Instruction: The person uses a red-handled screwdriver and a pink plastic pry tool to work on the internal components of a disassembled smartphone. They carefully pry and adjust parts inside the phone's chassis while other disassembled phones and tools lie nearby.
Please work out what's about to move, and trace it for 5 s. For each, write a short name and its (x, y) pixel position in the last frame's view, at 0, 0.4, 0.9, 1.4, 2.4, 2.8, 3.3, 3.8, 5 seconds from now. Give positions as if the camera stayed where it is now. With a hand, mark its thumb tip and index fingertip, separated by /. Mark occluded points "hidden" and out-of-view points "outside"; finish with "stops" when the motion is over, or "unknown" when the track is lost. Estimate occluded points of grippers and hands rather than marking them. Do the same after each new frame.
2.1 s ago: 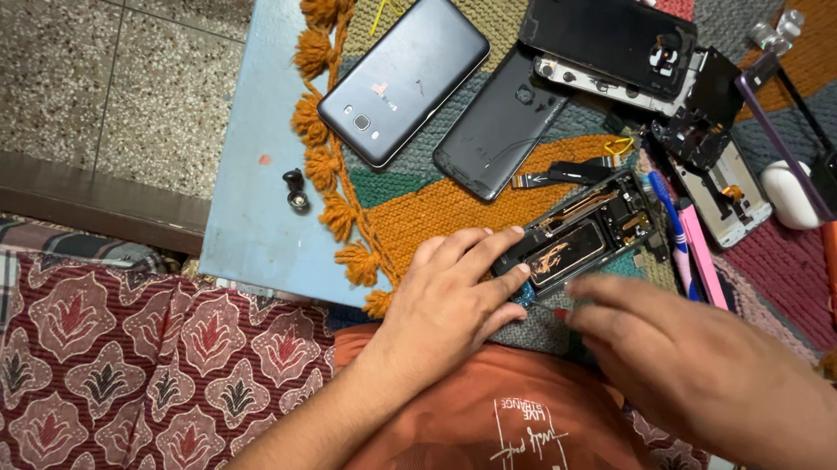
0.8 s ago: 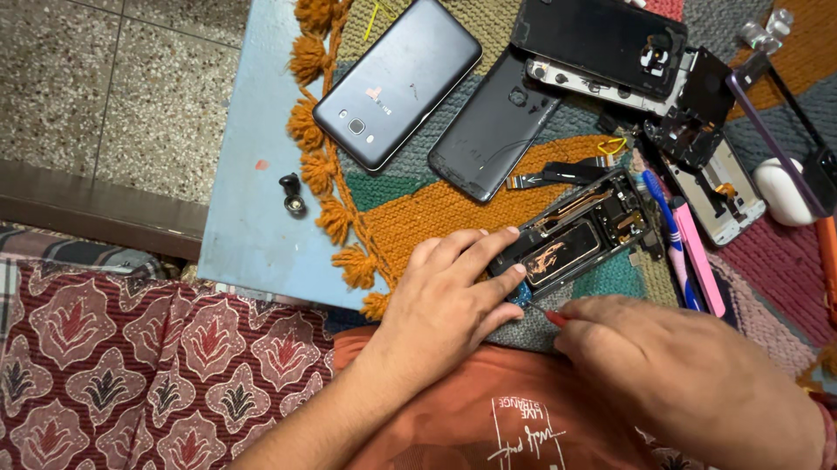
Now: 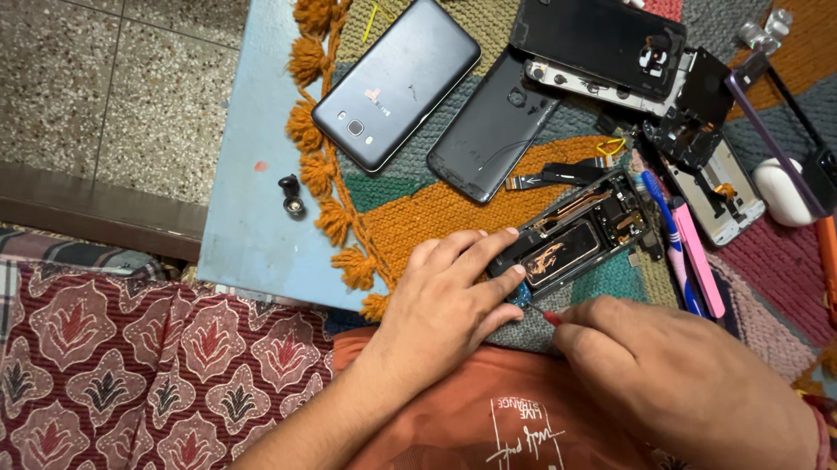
open black smartphone chassis: (568, 238) (569, 236) (572, 232) (563, 243) (567, 257) (560, 259) (551, 254) (548, 248) (557, 246)
red-handled screwdriver: (555, 320) (549, 312) (775, 284) (725, 274) (772, 261) (755, 256) stops
pink plastic pry tool: (697, 256) (697, 256) (697, 256) (697, 256) (697, 256) (712, 264) (723, 338) (690, 303) (667, 296)
left hand: (519, 318)/(518, 271) (521, 318)/(519, 268) (530, 305)/(524, 254) (508, 307)/(515, 248) (522, 305)/(536, 243) (523, 309)/(527, 233) (522, 305)/(517, 224) (520, 295)/(512, 218) (525, 291)/(517, 197)
right hand: (593, 375)/(571, 343) (594, 378)/(562, 336) (769, 281)/(767, 280) (732, 275)/(801, 239) (742, 274)/(786, 248) (722, 295)/(743, 266) (694, 324)/(715, 322) (655, 283)/(660, 276) (625, 293)/(637, 280)

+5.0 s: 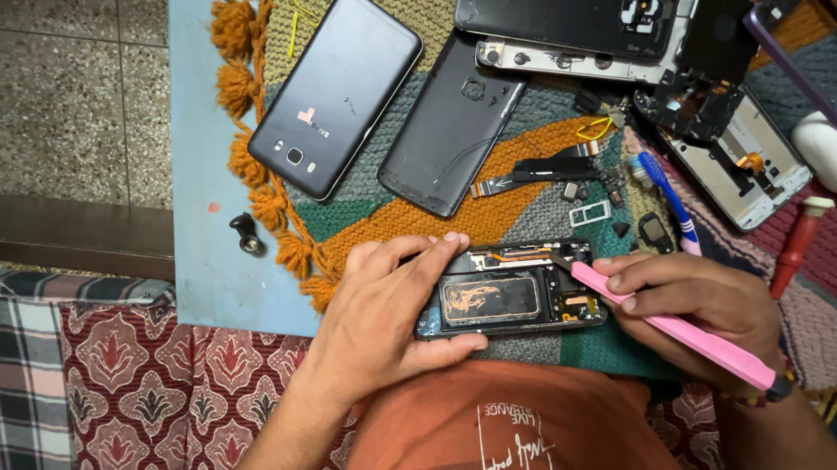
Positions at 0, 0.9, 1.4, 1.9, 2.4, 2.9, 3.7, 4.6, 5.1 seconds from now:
pink plastic pry tool: (671, 324) (635, 341) (663, 329) (641, 336) (675, 322) (661, 328) (645, 334) (642, 334) (637, 335)
right hand: (618, 321)/(629, 308) (611, 342)/(604, 320) (631, 332)/(620, 314) (608, 332)/(609, 318) (632, 318)/(630, 305) (640, 334)/(628, 319) (618, 337)/(614, 320) (637, 350)/(601, 320) (627, 340)/(597, 321)

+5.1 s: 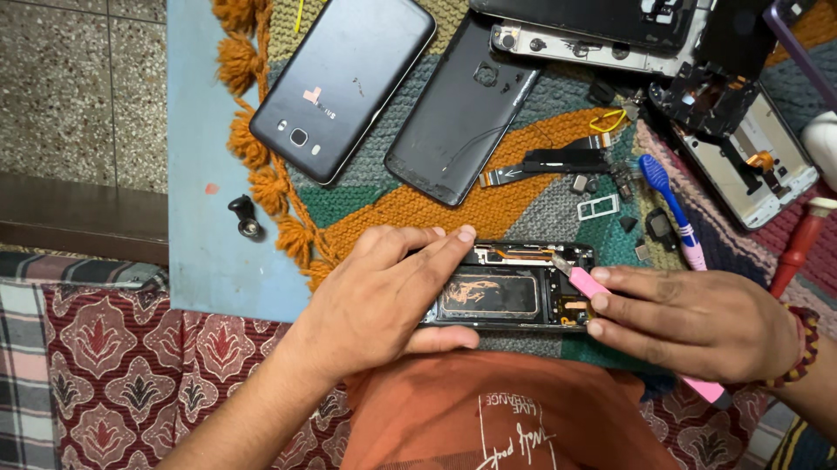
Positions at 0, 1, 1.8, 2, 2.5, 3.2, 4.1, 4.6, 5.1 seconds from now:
open black smartphone chassis: (509, 287) (511, 287) (511, 285) (513, 288) (515, 290) (510, 290) (511, 295) (515, 295) (511, 311)
pink plastic pry tool: (641, 332) (645, 332) (658, 339) (656, 337) (662, 338) (657, 335) (656, 331) (707, 350) (708, 378)
left hand: (474, 342)/(465, 229) (476, 345)/(467, 229) (476, 342)/(467, 229) (476, 343)/(470, 230) (478, 345)/(470, 233) (473, 345)/(464, 232) (477, 350)/(466, 236) (478, 350)/(476, 244) (480, 372)/(460, 274)
right hand: (627, 337)/(598, 317) (632, 338)/(598, 314) (641, 349)/(614, 321) (638, 346)/(611, 319) (648, 350)/(611, 320) (642, 346)/(604, 318) (643, 342)/(607, 321) (648, 331)/(647, 315) (643, 345)/(670, 336)

